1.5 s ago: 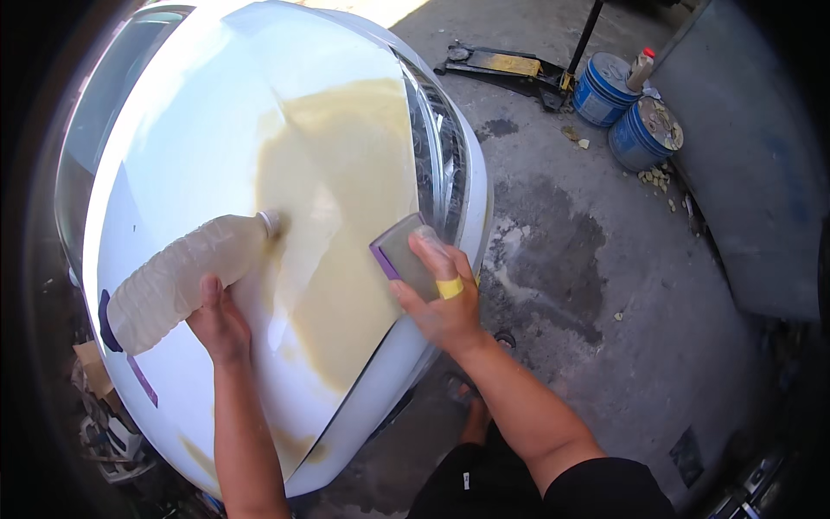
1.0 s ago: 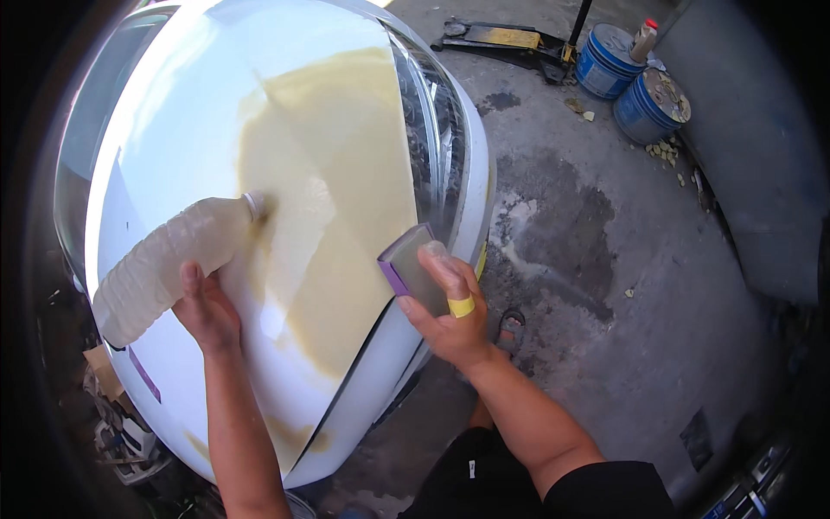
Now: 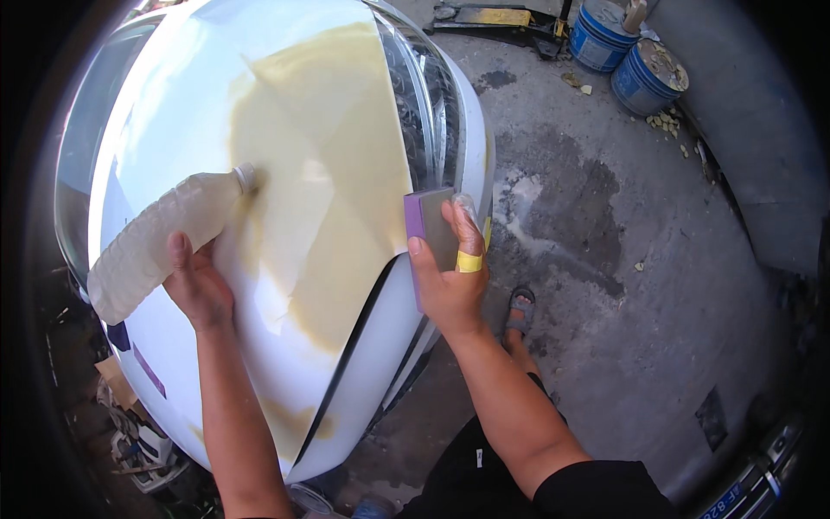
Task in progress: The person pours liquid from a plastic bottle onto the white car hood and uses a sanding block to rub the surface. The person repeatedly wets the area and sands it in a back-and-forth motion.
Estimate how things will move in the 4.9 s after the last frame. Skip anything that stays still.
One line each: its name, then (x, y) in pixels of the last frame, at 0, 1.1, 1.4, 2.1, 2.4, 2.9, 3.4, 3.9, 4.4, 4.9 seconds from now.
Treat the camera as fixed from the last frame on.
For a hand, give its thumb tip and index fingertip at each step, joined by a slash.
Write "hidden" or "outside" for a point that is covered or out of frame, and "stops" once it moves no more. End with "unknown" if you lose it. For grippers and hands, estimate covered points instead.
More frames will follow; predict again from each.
translucent plastic water bottle: (163, 234) (167, 234) (165, 240) (167, 244) stops
gray sanding block with purple sandpaper: (434, 237) (415, 224) (405, 259) (395, 237) (380, 151) (402, 239) (417, 279) (454, 331) (438, 274) (432, 298)
right hand: (410, 245)/(452, 205) (400, 258)/(419, 202) (399, 294)/(411, 245) (386, 276)/(398, 223) (373, 185)/(387, 130) (396, 273)/(412, 221) (408, 315)/(423, 268) (449, 359)/(463, 319) (421, 285)/(453, 240) (414, 303)/(447, 259)

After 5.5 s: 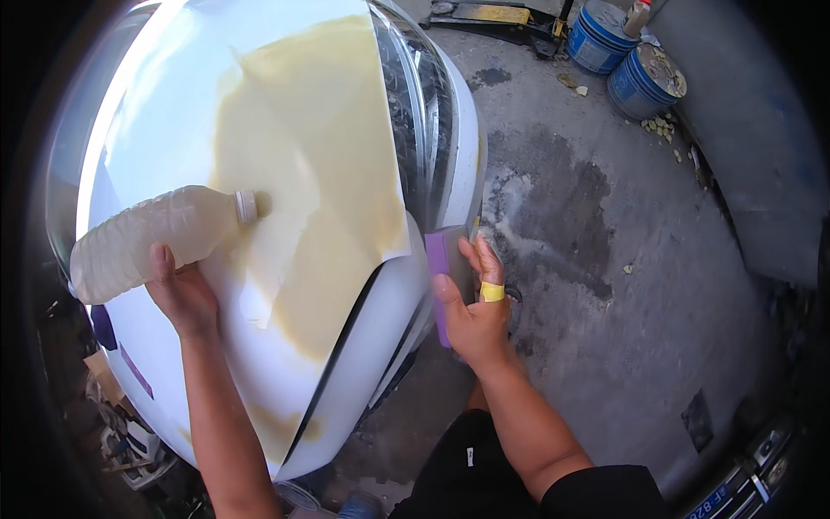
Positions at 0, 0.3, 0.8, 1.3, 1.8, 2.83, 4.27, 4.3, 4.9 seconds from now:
gray sanding block with purple sandpaper: (453, 278) (416, 255) (389, 232) (378, 247) (382, 270) (358, 228) (379, 250) (378, 263) (346, 184)
right hand: (436, 281)/(474, 240) (399, 283)/(426, 230) (378, 269)/(392, 214) (374, 286)/(383, 231) (372, 299)/(377, 243) (349, 267)/(349, 213) (369, 261)/(377, 205) (370, 298)/(375, 245) (341, 230)/(340, 174)

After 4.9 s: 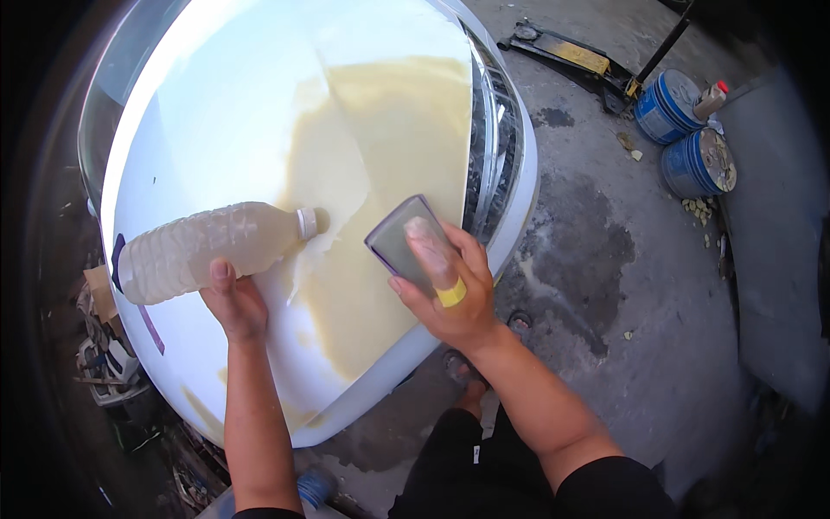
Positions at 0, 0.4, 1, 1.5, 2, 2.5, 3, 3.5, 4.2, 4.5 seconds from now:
translucent plastic water bottle: (211, 248) (209, 247) (185, 136) (186, 134) (192, 133) stops
gray sanding block with purple sandpaper: (411, 244) (412, 301) (383, 174) (363, 135) (361, 103) (343, 68) (342, 45) (340, 51) (380, 172) (377, 161)
left hand: (214, 263)/(212, 225) (214, 259)/(211, 224) (189, 131)/(201, 118) (186, 125)/(203, 116) (197, 125)/(212, 116) (202, 124)/(215, 118) (207, 121)/(220, 116) (211, 118)/(227, 115) (205, 127)/(213, 122) (200, 125)/(213, 119)
right hand: (396, 281)/(410, 238) (407, 331)/(415, 291) (379, 204)/(383, 147) (355, 169)/(362, 108) (349, 128)/(362, 78) (329, 81)/(345, 38) (326, 57)/(343, 20) (330, 75)/(339, 34) (373, 203)/(376, 143) (369, 185)/(371, 127)

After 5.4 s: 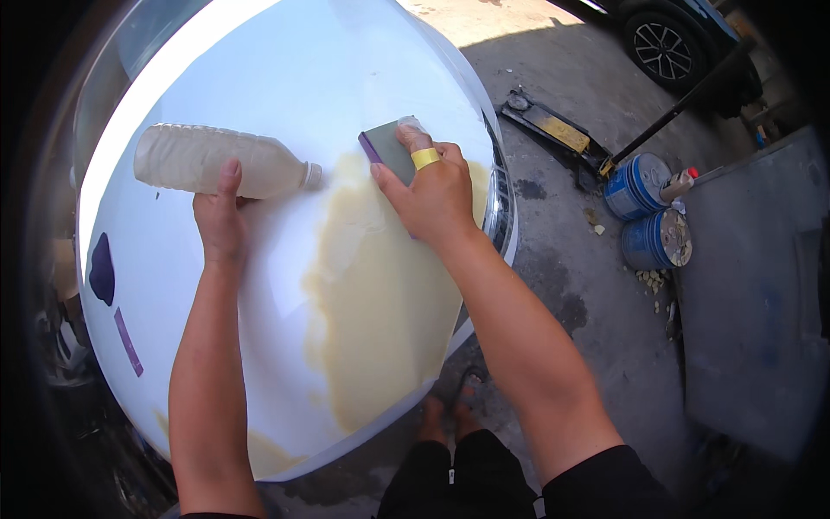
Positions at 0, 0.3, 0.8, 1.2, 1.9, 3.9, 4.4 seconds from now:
gray sanding block with purple sandpaper: (398, 158) (400, 280) (406, 302) (407, 352) (398, 223) (425, 255) (432, 253)
right hand: (383, 185)/(405, 139) (388, 309)/(402, 262) (399, 331)/(413, 291) (395, 376)/(408, 341) (387, 247)/(405, 198) (407, 267)/(434, 223) (411, 272)/(439, 231)

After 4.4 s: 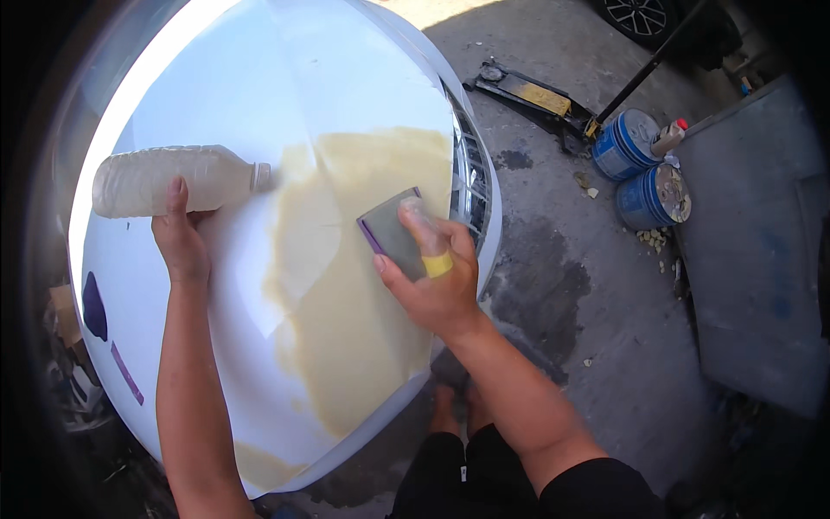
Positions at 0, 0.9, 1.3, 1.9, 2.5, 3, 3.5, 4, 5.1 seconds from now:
translucent plastic water bottle: (176, 180) (171, 185) (175, 181) (173, 183) (174, 188) (173, 190) (180, 193) (185, 196) (190, 193)
gray sanding block with purple sandpaper: (399, 235) (404, 341) (405, 256) (414, 342) (410, 313) (406, 281) (403, 257) (392, 243) (350, 145)
left hand: (174, 177)/(184, 168) (172, 181)/(183, 172) (174, 177)/(184, 169) (170, 178)/(185, 171) (173, 184)/(187, 178) (177, 185)/(192, 179) (192, 188)/(192, 181) (212, 193)/(201, 175) (211, 193)/(203, 180)
right hand: (381, 258)/(403, 209) (391, 353)/(410, 313) (393, 281)/(414, 233) (397, 356)/(420, 313) (396, 326)/(416, 282) (391, 289)/(415, 241) (387, 260)/(411, 211) (376, 247)/(403, 198) (338, 159)/(354, 112)

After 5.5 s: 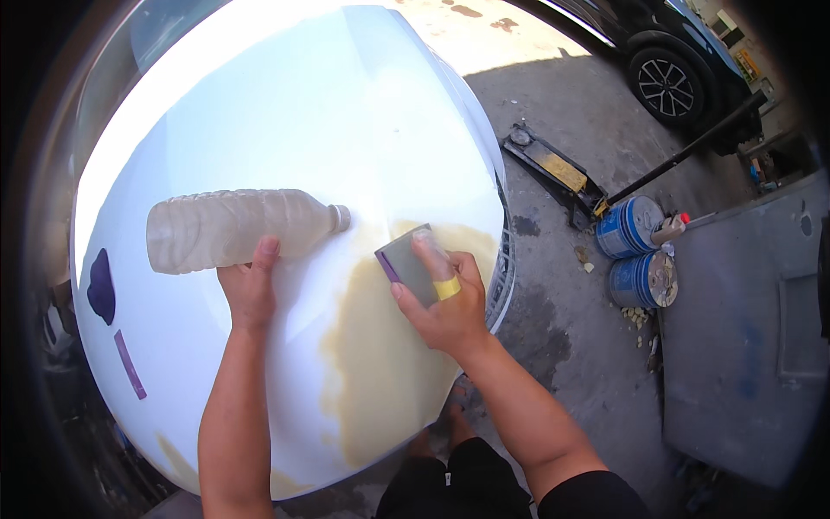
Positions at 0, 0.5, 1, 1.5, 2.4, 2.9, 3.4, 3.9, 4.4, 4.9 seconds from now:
gray sanding block with purple sandpaper: (412, 267) (401, 240) (398, 205) (399, 187) (438, 183) (418, 193) (437, 211) (460, 231) (478, 246) (465, 238)
right hand: (394, 279)/(413, 231) (387, 256)/(407, 207) (385, 224)/(408, 182) (384, 209)/(407, 167) (422, 194)/(451, 156) (408, 205)/(435, 163) (431, 217)/(454, 171) (434, 227)/(459, 181) (453, 242)/(478, 198) (442, 238)/(465, 194)

